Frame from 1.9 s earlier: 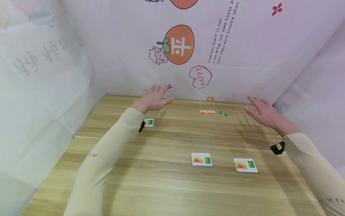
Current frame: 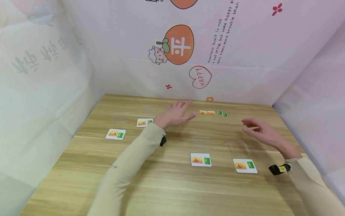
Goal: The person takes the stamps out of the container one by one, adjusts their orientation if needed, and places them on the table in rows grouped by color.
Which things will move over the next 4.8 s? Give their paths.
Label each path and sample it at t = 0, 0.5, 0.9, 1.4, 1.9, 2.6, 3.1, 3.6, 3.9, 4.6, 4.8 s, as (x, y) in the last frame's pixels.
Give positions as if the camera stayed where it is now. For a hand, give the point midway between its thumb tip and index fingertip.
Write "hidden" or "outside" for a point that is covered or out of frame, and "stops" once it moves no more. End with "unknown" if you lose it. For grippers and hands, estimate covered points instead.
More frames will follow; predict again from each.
left hand: (197, 107) (205, 113) (210, 116) (216, 123) (222, 132) (231, 145) (236, 153) (237, 163) (237, 167) (241, 168) (241, 168)
right hand: (247, 125) (246, 132) (244, 139) (243, 144) (245, 152) (247, 158) (246, 161) (246, 162) stops

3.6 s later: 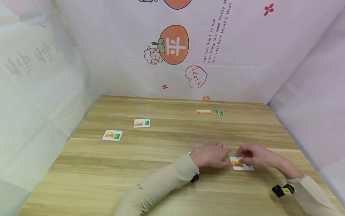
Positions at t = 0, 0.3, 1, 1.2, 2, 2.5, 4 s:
orange stamp: (237, 164) (237, 164) (237, 164) (237, 164) (239, 162) (239, 161) (230, 148)
left hand: (234, 161) (233, 165) (237, 165) (237, 165) (238, 165) (238, 164) (224, 154)
right hand: (242, 160) (242, 160) (242, 161) (242, 161) (243, 160) (243, 159) (239, 148)

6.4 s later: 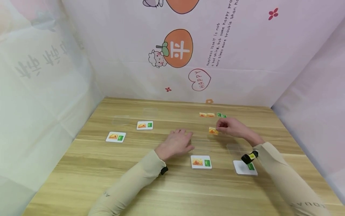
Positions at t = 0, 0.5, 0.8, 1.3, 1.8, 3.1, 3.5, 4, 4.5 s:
orange stamp: (213, 131) (209, 126) (206, 124) (201, 121) (199, 119) (195, 116) stops
left hand: (196, 141) (190, 140) (187, 139) (183, 139) (178, 139) (171, 143) (168, 144) (166, 145) (165, 145)
right hand: (220, 130) (216, 125) (213, 123) (208, 120) (205, 118) (202, 115) stops

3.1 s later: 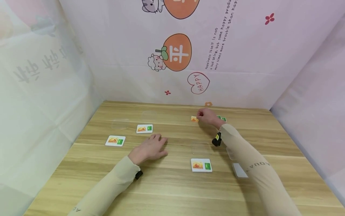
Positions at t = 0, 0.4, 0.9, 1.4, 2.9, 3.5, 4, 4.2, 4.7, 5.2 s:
left hand: (171, 146) (168, 147) (165, 147) (165, 147) (173, 145) (179, 146) (184, 145) (189, 145) (198, 146) (203, 147)
right hand: (201, 118) (200, 117) (197, 116) (199, 116) (201, 113) (204, 115) (209, 118) (210, 120) (215, 122) (222, 126)

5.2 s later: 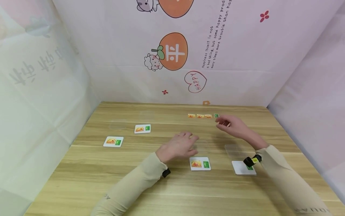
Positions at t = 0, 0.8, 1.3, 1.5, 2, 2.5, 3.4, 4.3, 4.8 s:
left hand: (201, 145) (212, 149) (218, 153) (220, 155) (226, 160) (231, 162) (236, 170) stops
right hand: (220, 124) (230, 132) (234, 138) (235, 141) (240, 147) (245, 155) (253, 165) stops

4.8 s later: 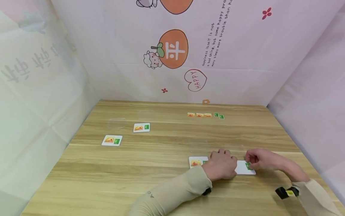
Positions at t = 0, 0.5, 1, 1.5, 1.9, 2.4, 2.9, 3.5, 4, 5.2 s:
green stamp: (249, 166) (249, 166) (248, 165) (249, 166) (249, 166) (248, 163) (248, 159) (245, 150) (241, 144) (235, 133)
right hand: (251, 166) (251, 167) (251, 167) (252, 166) (253, 165) (252, 163) (251, 158) (248, 148) (244, 142) (239, 132)

